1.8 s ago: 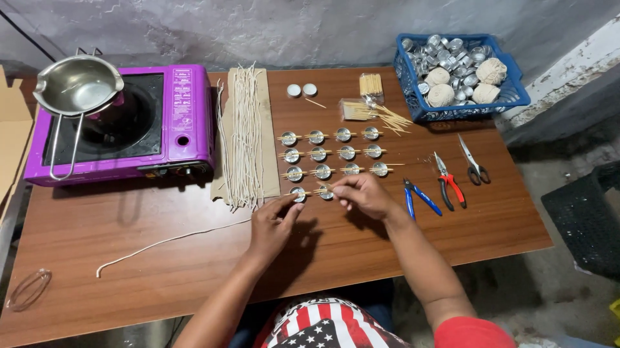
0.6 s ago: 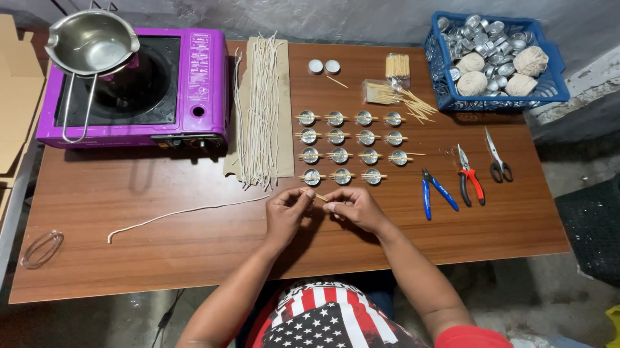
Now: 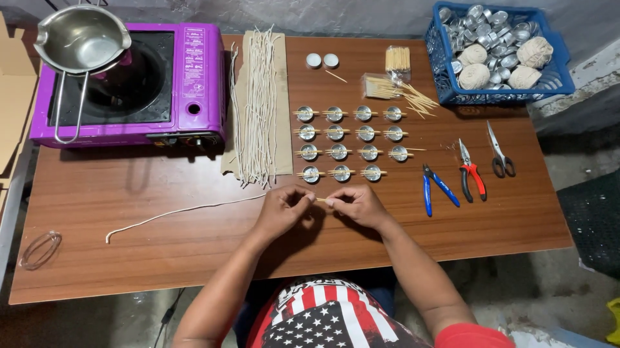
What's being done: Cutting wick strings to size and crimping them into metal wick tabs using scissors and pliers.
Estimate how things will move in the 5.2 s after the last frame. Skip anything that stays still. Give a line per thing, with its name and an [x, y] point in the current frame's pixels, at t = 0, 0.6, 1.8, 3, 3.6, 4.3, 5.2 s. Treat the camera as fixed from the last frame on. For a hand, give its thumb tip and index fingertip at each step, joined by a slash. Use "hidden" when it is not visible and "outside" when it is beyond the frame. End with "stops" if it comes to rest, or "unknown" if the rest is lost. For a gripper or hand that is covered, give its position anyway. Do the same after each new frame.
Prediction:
pair of wooden toothpicks: [321, 200] [322, 204] [332, 210] [331, 224] [325, 219] stops
thin copper wire piece: hidden hidden [342, 202] [342, 208] [337, 209] [338, 203] [337, 216]
left hand: [314, 196]/[315, 194] [312, 205]/[314, 203] [331, 213]/[332, 214] [326, 221]/[323, 219] [322, 216]/[323, 218] [322, 216]/[320, 216] [325, 222]/[324, 225]
right hand: [328, 201]/[325, 200] [326, 205]/[325, 204] [350, 208]/[348, 202] [359, 201]/[362, 192] [354, 219]/[349, 204] [358, 196]/[357, 194] [353, 209]/[358, 200]

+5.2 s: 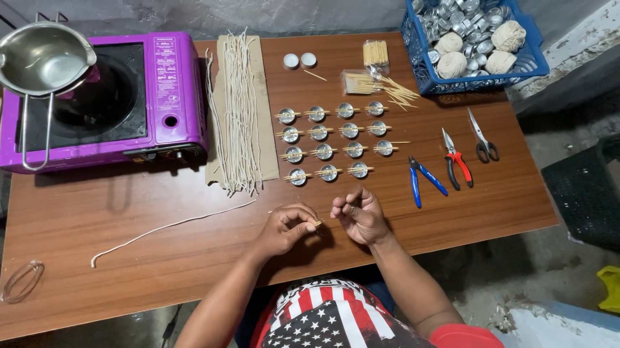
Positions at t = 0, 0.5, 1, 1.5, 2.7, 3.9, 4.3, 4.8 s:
pair of wooden toothpicks: [317, 223] [317, 223] [316, 223] [317, 224] [316, 208] stops
thin copper wire piece: [327, 217] [327, 217] [329, 218] [330, 218] [323, 202] [318, 212] [315, 217] hidden
left hand: [316, 226]/[315, 228] [316, 227]/[315, 228] [315, 227]/[315, 228] [317, 228]/[316, 229] [313, 214]/[314, 213] [311, 219]/[310, 217] [308, 213]/[310, 211] [310, 215]/[311, 212]
right hand: [343, 209]/[348, 200] [344, 210]/[349, 203] [347, 211]/[348, 203] [344, 212]/[348, 205] [333, 205]/[329, 197] [326, 212]/[323, 201] [327, 215]/[322, 208] [321, 218]/[319, 213]

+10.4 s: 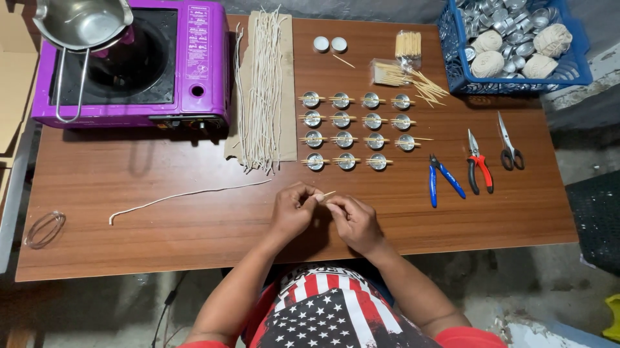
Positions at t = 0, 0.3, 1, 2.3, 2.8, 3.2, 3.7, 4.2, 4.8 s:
pair of wooden toothpicks: [326, 195] [331, 205] [325, 206] [329, 208] [333, 198] [335, 202] [332, 203] [334, 206] [323, 191]
left hand: [320, 197]/[322, 197] [327, 209]/[329, 209] [320, 210]/[320, 208] [323, 207]/[323, 209] [329, 202]/[330, 200] [328, 203]/[329, 200] [331, 206]/[332, 203] [330, 206]/[331, 205] [319, 194]/[321, 193]
right hand: [330, 205]/[326, 204] [334, 209]/[331, 207] [336, 207]/[338, 211] [331, 210]/[337, 210] [336, 207]/[334, 203] [340, 201]/[337, 198] [337, 204]/[335, 202] [339, 205]/[337, 206] [418, 183]/[447, 165]

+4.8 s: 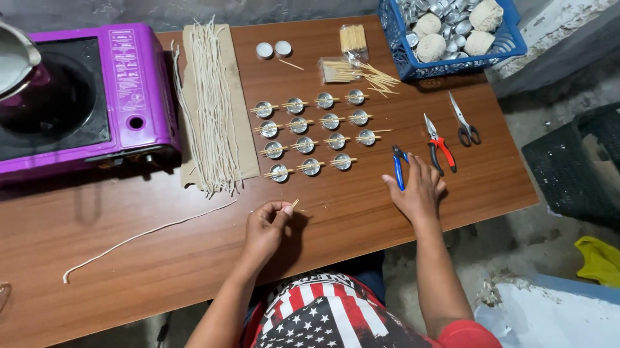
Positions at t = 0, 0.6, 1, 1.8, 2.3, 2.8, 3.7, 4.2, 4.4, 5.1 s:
pair of wooden toothpicks: [293, 205] [282, 194] [280, 197] [283, 199] [286, 202] [288, 201] [289, 201] [296, 200] [290, 197] [277, 198]
blue-handled wire cutters: [399, 166] [344, 223] [302, 230] [301, 229] [303, 229] [301, 233] [302, 232] [304, 235] [308, 232] [404, 166]
left hand: [289, 209]/[291, 207] [279, 196]/[280, 193] [277, 199]/[278, 196] [284, 202]/[284, 198] [286, 206]/[286, 201] [285, 205]/[284, 199] [289, 205]/[290, 201] [293, 205]/[296, 205] [288, 203]/[290, 203] [274, 203]/[275, 200]
right hand: [385, 179]/[409, 156] [356, 223]/[331, 201] [312, 229]/[296, 213] [310, 228]/[296, 217] [313, 228]/[300, 217] [308, 229]/[295, 219] [310, 228]/[296, 221] [311, 230]/[301, 232] [316, 228]/[302, 220] [402, 172]/[412, 156]

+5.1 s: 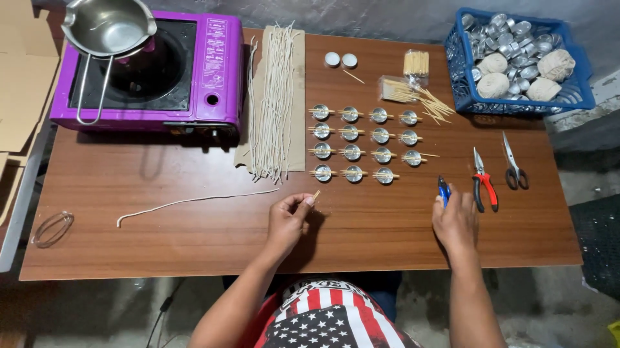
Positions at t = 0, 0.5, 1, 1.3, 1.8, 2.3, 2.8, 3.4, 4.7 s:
pair of wooden toothpicks: [315, 196] [316, 196] [329, 204] [331, 206] [330, 202] [334, 204] stops
left hand: [311, 200]/[312, 198] [311, 196]/[312, 194] [325, 206]/[325, 206] [329, 209]/[327, 207] [333, 209]/[324, 201] [334, 208]/[328, 204] [329, 208]/[330, 203] stops
right hand: [440, 199]/[452, 185] [423, 197]/[455, 179] [337, 203]/[334, 203] [337, 204]/[336, 205] [341, 202]/[339, 200] stops

